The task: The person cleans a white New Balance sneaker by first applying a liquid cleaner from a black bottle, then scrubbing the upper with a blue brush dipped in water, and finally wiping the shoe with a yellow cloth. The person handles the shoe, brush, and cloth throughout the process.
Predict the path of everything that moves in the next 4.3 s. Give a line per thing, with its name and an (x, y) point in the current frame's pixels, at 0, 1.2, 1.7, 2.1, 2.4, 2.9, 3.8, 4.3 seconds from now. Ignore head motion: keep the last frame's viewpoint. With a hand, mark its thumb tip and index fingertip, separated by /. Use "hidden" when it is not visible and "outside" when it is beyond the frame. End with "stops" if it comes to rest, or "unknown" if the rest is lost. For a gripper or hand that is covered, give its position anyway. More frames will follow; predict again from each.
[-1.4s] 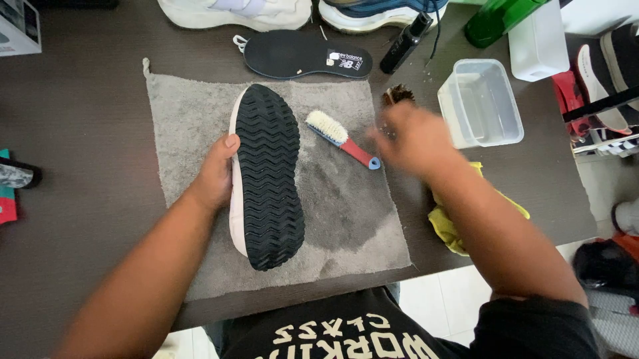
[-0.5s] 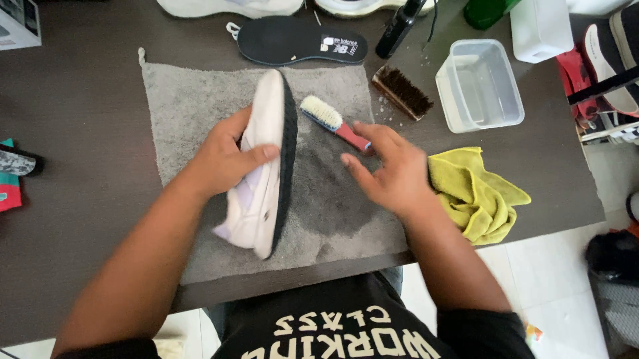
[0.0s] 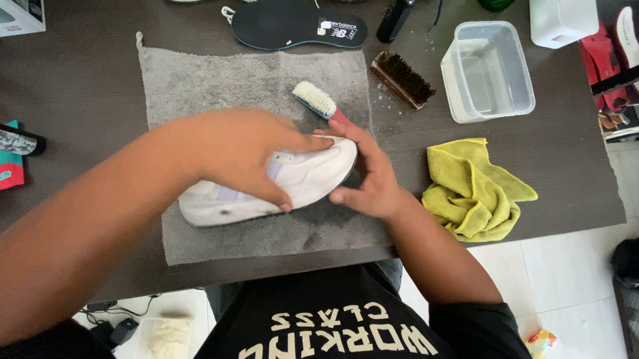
white and lavender sneaker without laces: (272, 184) (255, 161) (254, 159) (245, 162) stops
blue and red scrub brush: (323, 106) (323, 106) (330, 109) (346, 108) stops
black cleaner bottle: (394, 19) (394, 19) (394, 19) (394, 19) (394, 19) (398, 1) (383, 47) (382, 45)
left hand: (287, 211)/(332, 142) (221, 210)/(207, 164) (248, 214)/(202, 148) (255, 165)/(262, 98) (225, 135)/(246, 102) (229, 121)/(245, 103) stops
right hand: (331, 199)/(334, 125) (334, 155)/(341, 114) (343, 145)/(350, 126) (343, 147)/(360, 134) (401, 43)/(423, 22) (392, 4)/outside (379, 67)/(361, 47) (378, 72)/(358, 48)

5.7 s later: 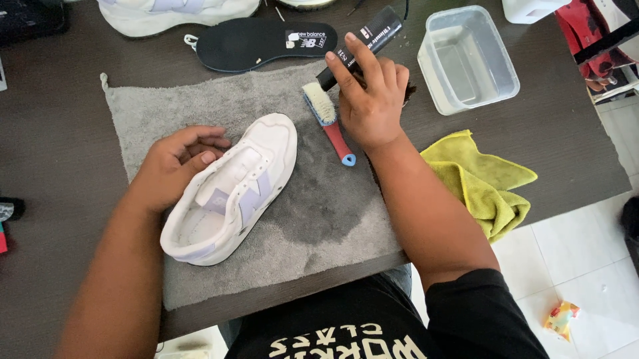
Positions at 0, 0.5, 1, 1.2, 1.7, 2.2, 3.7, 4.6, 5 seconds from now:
black cleaner bottle: (359, 48) (349, 62) (389, 10) (385, 20) stops
right hand: (357, 76)/(330, 55) (349, 76)/(351, 35) (393, 1)/outside (389, 11)/(396, 5) (392, 11)/(399, 12) (345, 113)/(363, 111) (333, 143)/(348, 135) (340, 144)/(346, 128) (344, 136)/(344, 130)

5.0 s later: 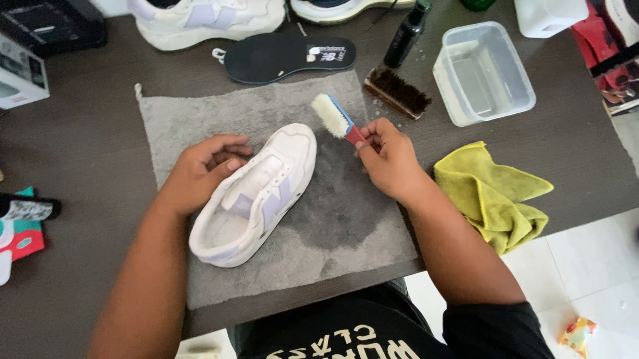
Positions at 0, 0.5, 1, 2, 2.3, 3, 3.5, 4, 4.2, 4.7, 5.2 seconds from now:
blue and red scrub brush: (341, 123) (614, 47) (518, 65) (489, 81) (487, 82) (485, 84) (511, 62) (510, 59) (512, 57) (517, 54) (522, 52)
right hand: (361, 145)/(360, 140) (606, 66)/(625, 65) (511, 85)/(527, 83) (489, 94)/(499, 94) (489, 94)/(495, 96) (488, 93)/(492, 98) (513, 81)/(519, 85) (508, 80)/(521, 85) (509, 80)/(521, 83) (510, 79)/(523, 83) (513, 78)/(528, 79)

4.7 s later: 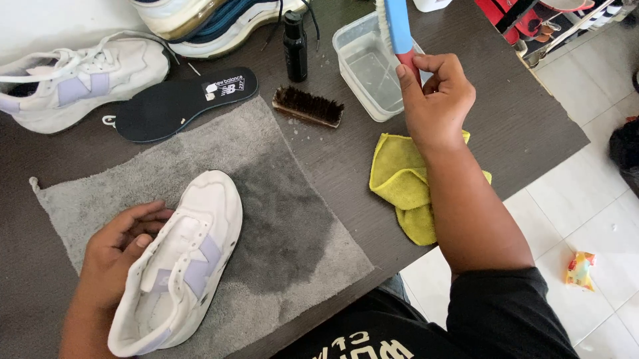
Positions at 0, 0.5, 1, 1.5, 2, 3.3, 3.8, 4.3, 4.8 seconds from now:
right hand: (405, 68)/(418, 68) (406, 66)/(420, 64) (404, 67)/(417, 65) (403, 67)/(416, 67) (402, 68)/(416, 67) (401, 67)/(434, 30) (405, 65)/(428, 33) (405, 63)/(442, 23) (406, 65)/(420, 39)

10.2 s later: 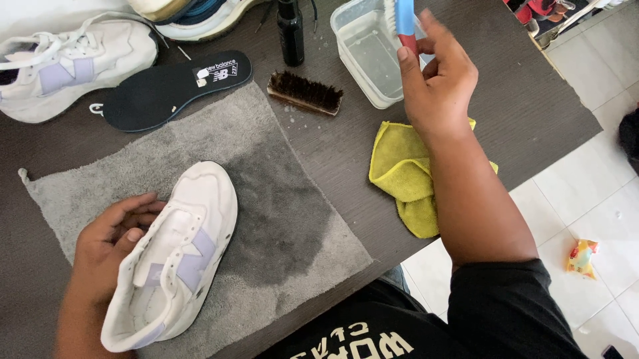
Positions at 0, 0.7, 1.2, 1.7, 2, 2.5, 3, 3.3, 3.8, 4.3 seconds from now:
right hand: (405, 49)/(425, 14) (404, 50)/(410, 27) (404, 50)/(413, 25) (402, 50)/(421, 16) (401, 51)/(422, 14) (402, 50)/(409, 31) stops

